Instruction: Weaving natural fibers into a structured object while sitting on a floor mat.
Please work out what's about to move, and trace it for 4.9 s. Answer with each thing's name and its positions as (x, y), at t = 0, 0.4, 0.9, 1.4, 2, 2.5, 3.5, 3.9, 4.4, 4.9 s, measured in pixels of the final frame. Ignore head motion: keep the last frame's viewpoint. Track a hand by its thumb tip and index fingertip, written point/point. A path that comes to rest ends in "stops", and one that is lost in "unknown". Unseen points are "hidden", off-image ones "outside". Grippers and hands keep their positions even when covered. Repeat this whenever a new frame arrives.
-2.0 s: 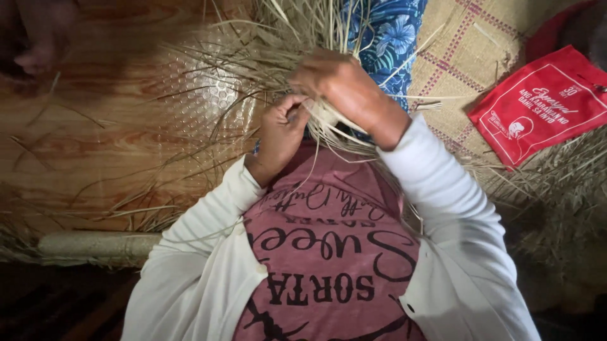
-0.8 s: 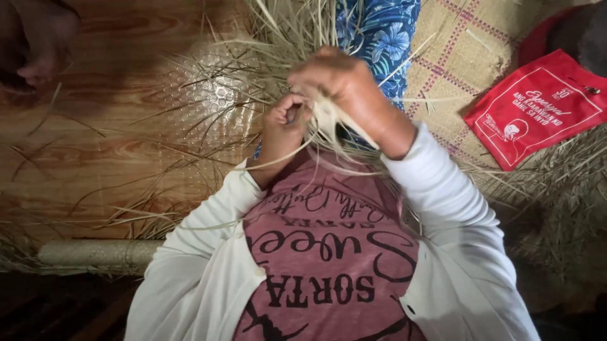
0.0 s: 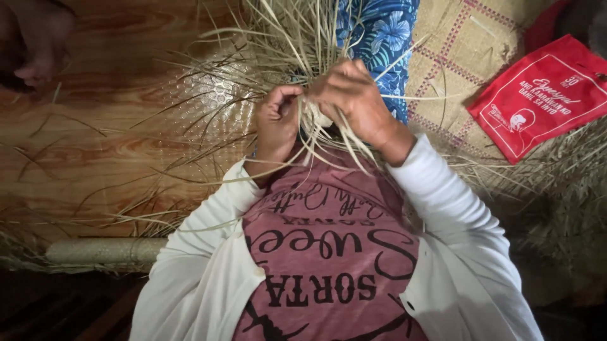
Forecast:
partly woven straw piece with loose strands: (322, 106) (323, 103) (321, 105) (322, 105) (320, 106) (325, 97) (325, 88) (329, 83) (319, 94) (315, 93)
left hand: (303, 97)/(303, 93) (311, 104)/(311, 96) (306, 100)/(302, 95) (308, 96)/(310, 93) (310, 96)/(306, 89) (310, 96)/(311, 98) (313, 91)/(309, 94) (306, 80)/(300, 91) (210, 15)/(211, 8) (116, 19)/(143, 31)
right hand: (307, 102)/(306, 96) (296, 78)/(289, 68) (304, 86)/(306, 74) (303, 86)/(299, 82) (309, 92)/(311, 82) (319, 99)/(316, 97) (351, 109)/(349, 99) (297, 151)/(296, 140) (415, 164)/(403, 159) (523, 143)/(580, 151)

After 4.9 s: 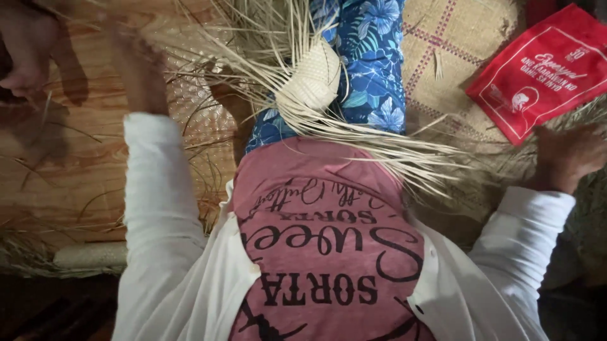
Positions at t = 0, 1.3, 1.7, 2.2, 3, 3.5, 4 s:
partly woven straw piece with loose strands: (311, 85) (278, 70) (270, 68) (274, 65) (320, 76) (318, 84) (322, 75)
left hand: (101, 22)/(132, 33) (244, 81)/(255, 78) (234, 80)/(246, 73) (237, 73)/(254, 67) (316, 94)/(312, 79) (308, 79)/(312, 69) (311, 80)/(307, 73)
right hand: (533, 125)/(596, 132) (285, 146)/(277, 125) (286, 153)/(272, 129) (286, 151)/(274, 124) (328, 110)/(329, 109) (305, 63)/(308, 61) (210, 142)/(213, 151)

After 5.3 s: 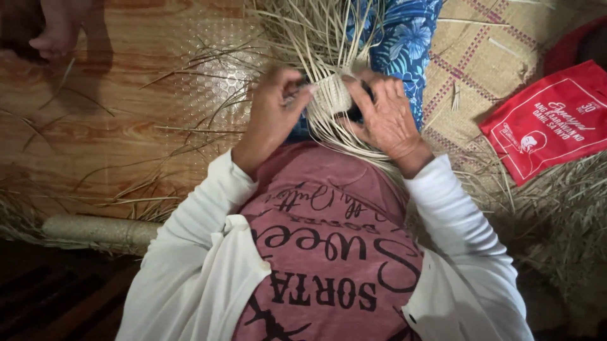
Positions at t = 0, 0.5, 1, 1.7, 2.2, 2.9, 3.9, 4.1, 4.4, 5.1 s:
partly woven straw piece with loose strands: (331, 95) (328, 95) (327, 95) (332, 102) (332, 106) (336, 105) (336, 107) (333, 101) (335, 105) (338, 91)
left hand: (311, 89)/(298, 86) (306, 84)/(303, 84) (304, 84)/(308, 81) (312, 92)/(316, 92) (322, 94)/(324, 91) (320, 90)/(319, 82) (328, 91)/(326, 83) (318, 84)/(319, 79) (328, 95)/(327, 88) (321, 84)/(318, 73)
right hand: (333, 118)/(344, 71) (332, 111)/(331, 75) (332, 109)/(327, 75) (319, 86)/(317, 76) (326, 95)/(326, 100) (323, 79)/(317, 83) (327, 83)/(325, 73) (331, 92)/(323, 90) (339, 80)/(337, 88) (335, 97)/(325, 89)

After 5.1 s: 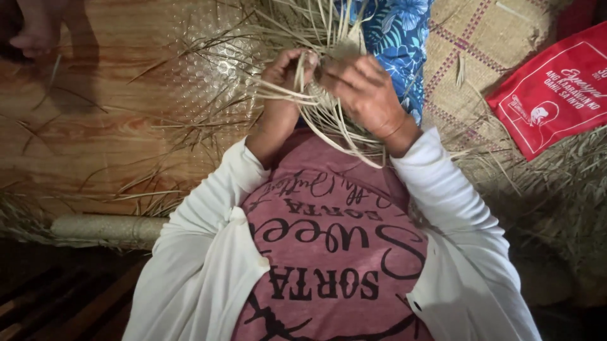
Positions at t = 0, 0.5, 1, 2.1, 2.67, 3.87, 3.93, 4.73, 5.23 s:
left hand: (313, 68)/(309, 57) (325, 58)/(324, 57) (315, 57)/(316, 57) (316, 58)/(317, 60) (314, 55)/(311, 59) (291, 117)/(292, 81) (301, 124)/(306, 80) (303, 105)/(308, 84) (328, 71)/(325, 60)
right hand: (329, 81)/(317, 73) (313, 20)/(312, 15) (326, 64)/(320, 62) (335, 78)/(326, 57) (330, 93)/(324, 70) unknown

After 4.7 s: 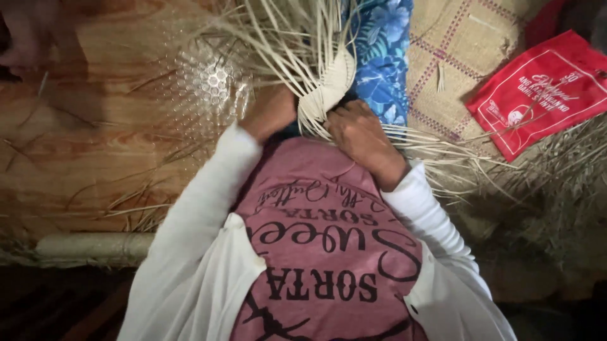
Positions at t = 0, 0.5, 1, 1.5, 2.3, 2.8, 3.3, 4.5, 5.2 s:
partly woven straw piece with loose strands: (327, 85) (328, 79) (326, 90) (326, 86) (339, 82) (341, 84) (326, 89) (320, 96) (322, 96)
left hand: (293, 114)/(298, 94) (317, 80)/(314, 70) (321, 84)/(311, 61) (314, 85)/(312, 80) (326, 99)/(320, 95) (332, 90)/(326, 85) (303, 113)/(302, 96) (300, 93)/(305, 85) (305, 87)/(308, 88)
right hand: (324, 122)/(334, 127) (328, 118)/(333, 118) (320, 69)/(319, 64) (324, 64)/(313, 65) (214, 123)/(199, 125) (193, 149)/(177, 141) (340, 80)/(338, 70) (306, 85)/(303, 76) (311, 89)/(308, 90)

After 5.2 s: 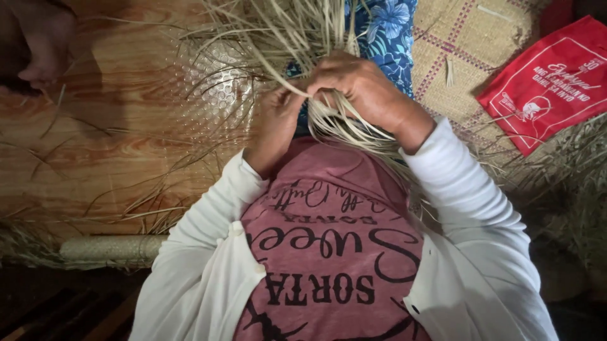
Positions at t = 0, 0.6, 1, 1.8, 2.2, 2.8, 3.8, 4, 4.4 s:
left hand: (308, 91)/(312, 91) (313, 90)/(303, 76) (303, 85)/(306, 86) (319, 89)/(315, 78) (313, 95)/(312, 83) (315, 85)/(312, 72) (321, 88)/(318, 81) (320, 90)/(319, 82) (326, 89)/(326, 88)
right hand: (313, 93)/(310, 95) (305, 67)/(308, 72) (310, 71)/(304, 73) (317, 75)/(317, 67) (320, 70)/(320, 71) (317, 84)/(315, 80) (321, 71)/(316, 63) (324, 83)/(324, 81) (338, 90)/(339, 92)

